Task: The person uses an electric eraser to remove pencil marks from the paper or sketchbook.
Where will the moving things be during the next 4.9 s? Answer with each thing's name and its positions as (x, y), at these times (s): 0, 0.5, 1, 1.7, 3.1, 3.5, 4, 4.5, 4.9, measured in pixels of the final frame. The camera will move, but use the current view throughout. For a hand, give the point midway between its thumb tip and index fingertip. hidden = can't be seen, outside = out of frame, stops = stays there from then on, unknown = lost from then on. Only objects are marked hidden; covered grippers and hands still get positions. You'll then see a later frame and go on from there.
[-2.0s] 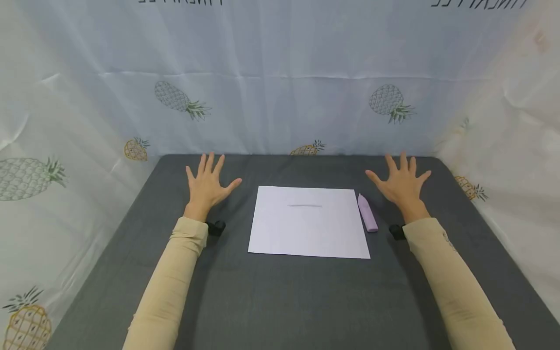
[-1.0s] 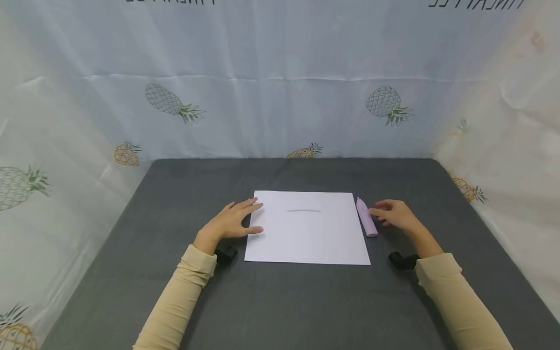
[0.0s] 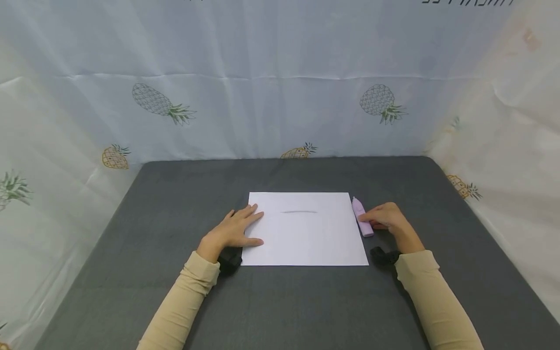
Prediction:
lilac electric eraser: (362, 218) (365, 216) (357, 218) (345, 217) (338, 216) stops
right hand: (365, 220) (364, 219) (357, 222) (337, 220) (333, 219) stops

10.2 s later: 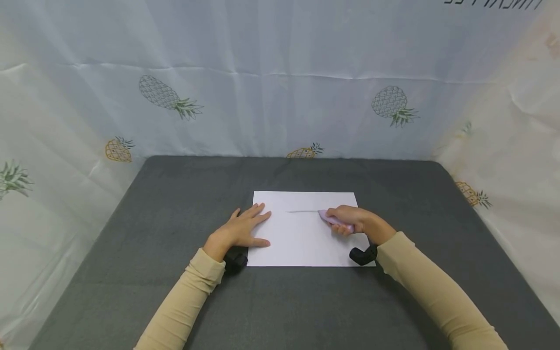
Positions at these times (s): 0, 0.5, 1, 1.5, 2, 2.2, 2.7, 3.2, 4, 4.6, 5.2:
right hand: (329, 221) (328, 222) (328, 222) (328, 222) (332, 222) (337, 222) (338, 217) (338, 213) (335, 212) stops

